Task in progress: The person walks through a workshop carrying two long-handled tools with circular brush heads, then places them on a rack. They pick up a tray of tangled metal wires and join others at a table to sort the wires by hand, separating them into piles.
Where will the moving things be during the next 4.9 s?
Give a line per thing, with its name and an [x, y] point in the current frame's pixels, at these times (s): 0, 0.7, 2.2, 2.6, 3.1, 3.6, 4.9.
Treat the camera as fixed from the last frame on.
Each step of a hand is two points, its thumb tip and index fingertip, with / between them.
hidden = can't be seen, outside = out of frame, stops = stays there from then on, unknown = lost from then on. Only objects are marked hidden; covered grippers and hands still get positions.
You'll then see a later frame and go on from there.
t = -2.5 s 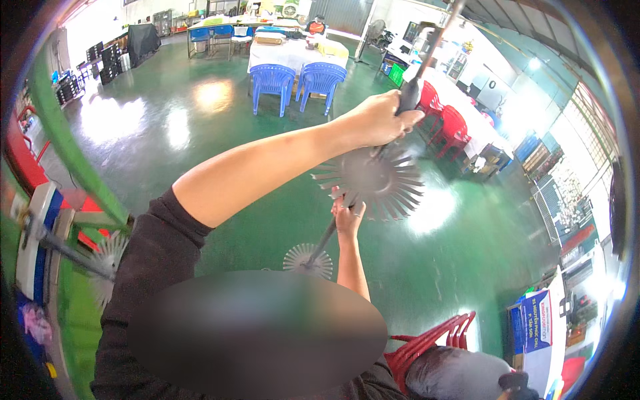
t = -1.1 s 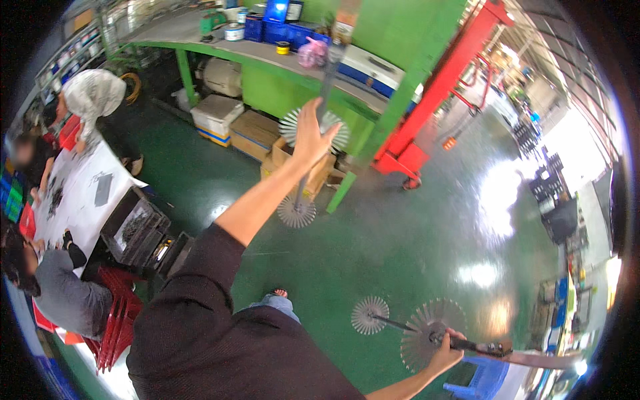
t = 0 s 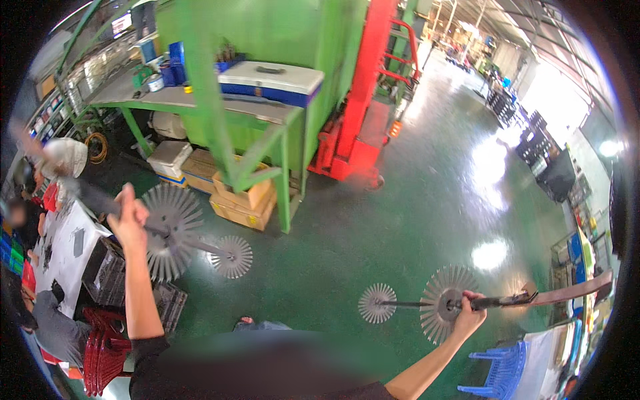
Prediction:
long hooked rod with two slotted discs: [450, 305] [523, 256] [516, 146] [513, 128] [511, 118] [503, 104] [487, 85]
long hooked rod with two slotted discs: [168, 232] [423, 159] [474, 96] [471, 89] [473, 85] [470, 78] [462, 65]
left hand: [126, 186]/[131, 203] [411, 135]/[410, 146] [471, 87]/[471, 91] [468, 81]/[469, 84] [471, 78]/[471, 81] [468, 73]/[468, 75] [460, 61]/[461, 63]
right hand: [463, 300]/[470, 295] [528, 254]/[532, 251] [519, 146]/[520, 145] [516, 128]/[518, 128] [514, 118]/[515, 118] [506, 104]/[507, 104] [490, 85]/[491, 85]

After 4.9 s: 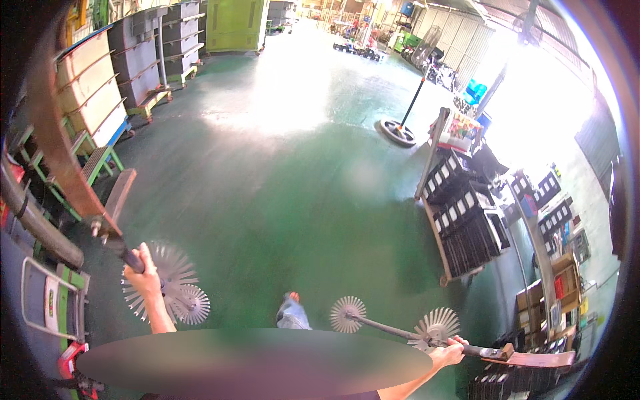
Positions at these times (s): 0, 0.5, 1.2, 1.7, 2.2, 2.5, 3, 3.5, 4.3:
long hooked rod with two slotted discs: [436, 340] [382, 158] [359, 105] [351, 108] [347, 83] [346, 74] [349, 66] [349, 56] [345, 43]
long hooked rod with two slotted discs: [160, 283] [201, 139] [268, 55] [277, 37] [294, 32] [296, 33] [312, 28] [315, 26] [317, 24]
left hand: [141, 244]/[146, 264] [173, 121]/[178, 131] [256, 45]/[258, 49] [269, 29]/[270, 32] [287, 26]/[289, 29] [290, 28]/[292, 29] [308, 23]/[309, 25] [311, 21]/[312, 22] [314, 19]/[315, 20]
right hand: [455, 342]/[462, 340] [390, 153]/[393, 147] [362, 102]/[360, 100] [348, 104]/[350, 107] [348, 82]/[348, 82] [345, 72]/[346, 73] [349, 65]/[350, 66] [349, 55]/[349, 55] [346, 43]/[346, 43]

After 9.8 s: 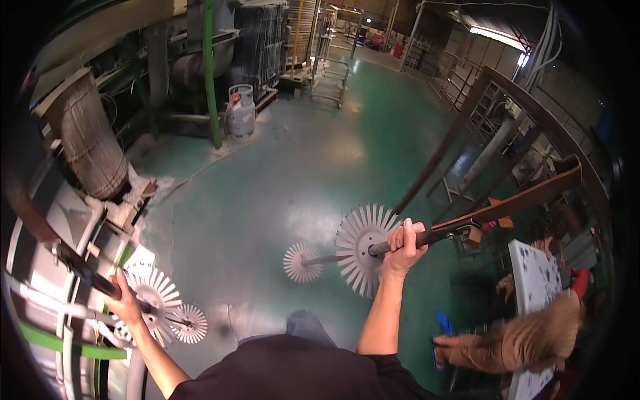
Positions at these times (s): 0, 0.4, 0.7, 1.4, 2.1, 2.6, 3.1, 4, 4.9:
long hooked rod with two slotted discs: [372, 250] [389, 145] [414, 128] [423, 105] [436, 94] [431, 83] [416, 68] [368, 40] [357, 38]
long hooked rod with two slotted discs: [147, 305] [232, 164] [297, 96] [349, 73] [383, 62] [386, 57] stops
left hand: [114, 275]/[122, 294] [207, 136]/[211, 150] [287, 76]/[288, 83] [341, 61]/[342, 65] [379, 55]/[380, 58] [382, 51]/[383, 54] [380, 50]/[382, 52] [383, 52]/[384, 55] [387, 50]/[388, 51]
right hand: [410, 228]/[409, 247] [407, 118]/[407, 126] [430, 107]/[426, 110] [431, 90]/[429, 92] [441, 83]/[439, 84] [435, 73]/[434, 74] [419, 60]/[419, 61] [365, 33]/[366, 34] [356, 31]/[356, 32]

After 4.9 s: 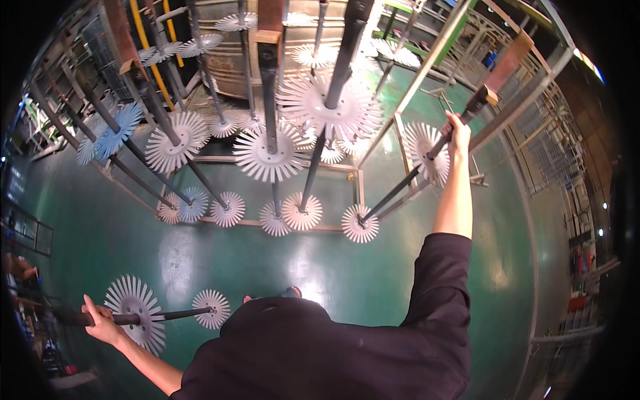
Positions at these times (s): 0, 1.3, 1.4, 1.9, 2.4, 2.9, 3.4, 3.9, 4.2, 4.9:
long hooked rod with two slotted discs: [135, 318] [131, 309] [132, 309] [140, 303] [137, 311] [110, 342] [91, 325] [88, 315] [93, 331] [110, 351]
long hooked rod with widely spaced discs: [330, 105] [389, 119] [392, 121] stops
wide-hooked rod with two white discs: [272, 152] [272, 152] [272, 152] [261, 159] [291, 163] [233, 157] stops
wide-hooked rod with two white discs: [177, 142] [177, 142] [177, 142] [177, 142] [177, 142] [177, 142] [163, 149] [145, 160] stops
hooked rod with pale blue and pinkish discs: [90, 146] [90, 146] [90, 146] [90, 146] [90, 146] [90, 146] [90, 146] [90, 146] [89, 144] [67, 153]
left hand: [84, 297]/[97, 313] [86, 289]/[99, 307] [87, 289]/[99, 307] [115, 270]/[123, 289] [111, 281]/[120, 300] [80, 327]/[92, 340] [69, 307]/[78, 320] [70, 303]/[79, 315] [78, 328]/[86, 336] [94, 345]/[102, 353]
right hand: [448, 112]/[452, 118] [399, 83]/[409, 98] [402, 84]/[412, 99] [249, 18]/outside [305, 26]/outside [146, 102]/[162, 65] [134, 87]/[140, 74] [54, 141]/[60, 130] [70, 120]/[78, 103] [55, 132]/[62, 109]

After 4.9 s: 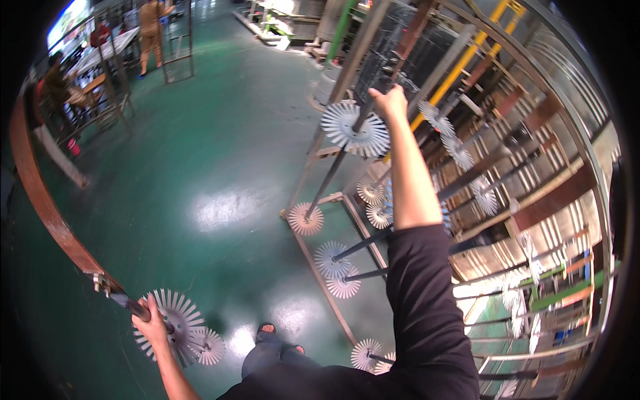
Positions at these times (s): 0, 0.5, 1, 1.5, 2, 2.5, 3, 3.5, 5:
long hooked rod with two slotted discs: [168, 327] [182, 315] [184, 311] [181, 322] [284, 336] [425, 352] [421, 350] [428, 331] hidden
wide-hooked rod with two white discs: [452, 251] [452, 251] [452, 251] [414, 258] [402, 242] [402, 242] [402, 242] [402, 242] hidden
hooked rod with two blue discs: [440, 200] [408, 204] [390, 173] [390, 173] [390, 173] [390, 173] [390, 173] [390, 173] hidden
left hand: [148, 295]/[152, 314] [164, 284]/[166, 304] [162, 282]/[165, 301] [162, 282]/[164, 302] [321, 300]/[307, 311] [467, 316]/[457, 315] [459, 319]/[448, 315] [298, 323]/[298, 315] [150, 60]/[152, 57]
right hand: [370, 91]/[397, 86] [468, 129]/[467, 138] [455, 131]/[499, 129] [533, 192]/[520, 186] [548, 253]/[534, 235] [546, 298]/[544, 290] [528, 302]/[527, 292] [545, 342]/[557, 337] [214, 109]/[217, 112]

